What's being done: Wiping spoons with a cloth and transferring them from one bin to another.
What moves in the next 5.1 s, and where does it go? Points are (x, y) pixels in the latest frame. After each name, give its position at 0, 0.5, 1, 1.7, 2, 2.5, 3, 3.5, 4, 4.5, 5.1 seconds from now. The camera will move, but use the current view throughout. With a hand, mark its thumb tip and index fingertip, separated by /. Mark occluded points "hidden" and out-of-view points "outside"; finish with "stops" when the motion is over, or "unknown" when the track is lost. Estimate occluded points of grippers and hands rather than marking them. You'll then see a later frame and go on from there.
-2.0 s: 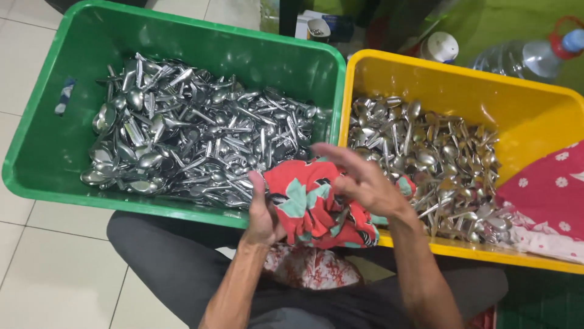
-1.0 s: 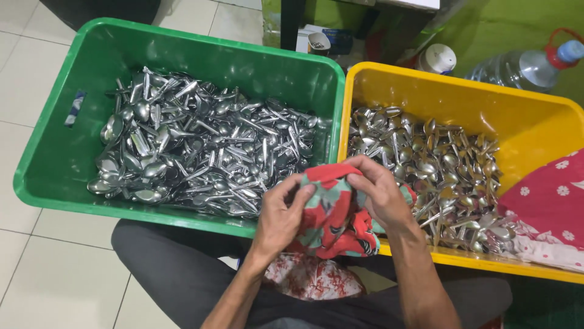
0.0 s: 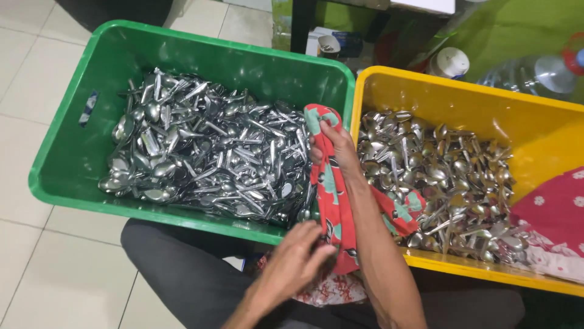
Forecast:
red and teal floral cloth: (336, 192) (325, 195) (327, 190) (328, 193) (329, 191) (327, 198) (330, 200) (352, 205) stops
steel spoon: hidden hidden hidden (191, 130) (190, 128) (175, 145) (230, 145) (274, 158) (274, 162) (261, 155) (273, 170)
left hand: (333, 249)/(327, 228) (189, 146)/(186, 138) (199, 143)/(199, 142) (195, 150)/(193, 149) (188, 144)/(189, 145) (178, 172)/(174, 168) (219, 174)/(219, 173) (265, 176)/(273, 184) (264, 177)/(274, 185) (254, 177)/(260, 178) (265, 182)/(272, 190)
right hand: (319, 124)/(316, 128) (322, 118)/(309, 127) (324, 116)/(312, 123) (319, 115)/(311, 124) (319, 114)/(310, 121) (319, 117)/(311, 122) (306, 130)/(307, 120) (281, 150)/(281, 142) (287, 146)/(288, 137) (301, 130)/(303, 122) (275, 153)/(276, 149)

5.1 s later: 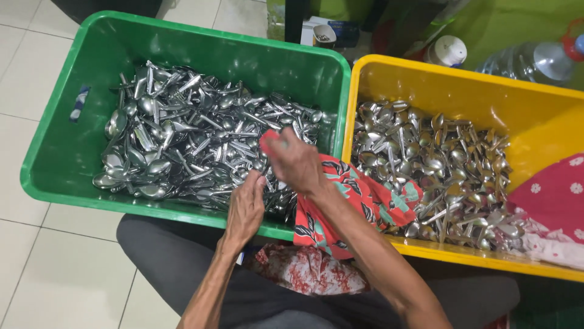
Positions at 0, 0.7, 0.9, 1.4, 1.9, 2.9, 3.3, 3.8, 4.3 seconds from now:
red and teal floral cloth: (347, 199) (322, 195) (324, 195) (325, 203) (327, 202) (326, 193) (320, 192) (336, 207) (337, 199)
steel spoon: (266, 168) (266, 134) (280, 135) (300, 131) (341, 109) (341, 165) (341, 187) (355, 166) (344, 206)
left hand: (258, 180)/(265, 189) (257, 170)/(271, 173) (270, 169)/(281, 177) (288, 168)/(295, 163) (272, 180)/(288, 178) (304, 174)/(307, 178) (303, 178)/(305, 180) (323, 201)/(326, 193) (301, 179)/(305, 201)
right hand: (267, 151)/(268, 146) (304, 133)/(303, 134) (302, 129)/(284, 140) (297, 136)/(294, 141) (355, 100)/(348, 102) (319, 204)/(318, 193) (343, 208)/(343, 207) (363, 150)/(377, 124) (356, 222)/(360, 226)

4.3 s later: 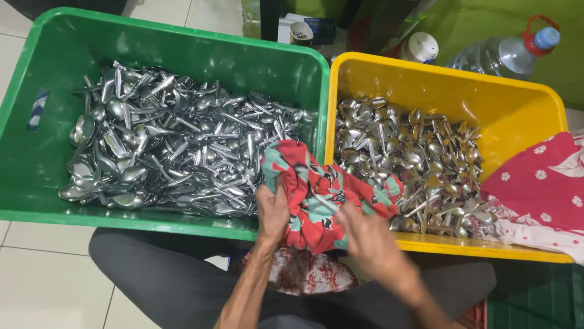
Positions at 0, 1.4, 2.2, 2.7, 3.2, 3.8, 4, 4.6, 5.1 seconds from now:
red and teal floral cloth: (319, 196) (345, 213) (315, 197) (334, 205) (347, 203) (322, 166) (309, 176) (308, 180) (309, 184)
steel spoon: (327, 203) (388, 149) hidden hidden hidden hidden hidden hidden hidden
left hand: (283, 178)/(287, 201) (338, 229)/(343, 212) (265, 180)/(276, 170) (325, 193)/(313, 160) (332, 201)/(333, 181) (338, 242)/(326, 236) (225, 190)/(231, 180) (190, 166)/(187, 172) (197, 199)/(192, 196)
right hand: (340, 219)/(343, 222) (419, 123)/(405, 138) (348, 183)/(336, 186) (346, 184)/(344, 176) (356, 209)/(354, 200) (308, 112)/(307, 105) (290, 111)/(294, 101) (300, 110)/(289, 112) (284, 112)/(276, 113)

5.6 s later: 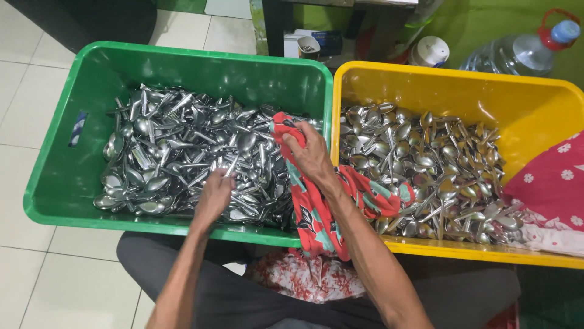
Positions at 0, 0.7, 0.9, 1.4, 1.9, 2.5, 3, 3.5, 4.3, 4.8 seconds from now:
red and teal floral cloth: (321, 194) (340, 193) (334, 193) (334, 195) (332, 198) (332, 197) (333, 196) (321, 196) (321, 200) (303, 196)
steel spoon: (238, 155) (253, 160) (252, 159) (256, 160) (247, 151) (260, 158) (258, 163) (252, 143) (279, 141) (307, 128)
left hand: (228, 181)/(234, 180) (243, 173)/(254, 184) (243, 172)/(255, 183) (248, 172)/(256, 187) (237, 170)/(249, 180) (256, 178)/(257, 186) (252, 175)/(256, 183) (235, 170)/(249, 175) (261, 164)/(266, 174) (251, 175)/(261, 175)
right hand: (284, 137)/(288, 130) (264, 150)/(262, 140) (262, 144)/(263, 135) (261, 144)/(263, 134) (263, 146)/(259, 133) (265, 141)/(264, 135) (266, 147)/(263, 140) (282, 129)/(284, 125) (269, 147)/(276, 153) (315, 110)/(304, 113)

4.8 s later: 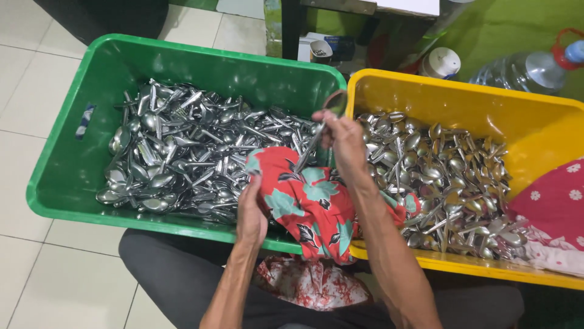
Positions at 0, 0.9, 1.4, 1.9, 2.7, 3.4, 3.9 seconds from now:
red and teal floral cloth: (310, 201) (320, 202) (322, 200) stops
steel spoon: (319, 133) (305, 192) (306, 203) (313, 223) (320, 160) (317, 160) (305, 202)
left hand: (259, 177)/(269, 177) (289, 186)/(296, 187) (289, 181)/(296, 187) (293, 180)/(299, 186) (314, 190)/(312, 195) (298, 203)/(298, 171) (284, 168)/(292, 187)
right hand: (328, 115)/(317, 117) (310, 220)/(296, 174) (304, 203)/(315, 217) (320, 233)/(329, 248) (316, 205)/(326, 217) (339, 190)/(325, 187) (310, 216)/(304, 217)

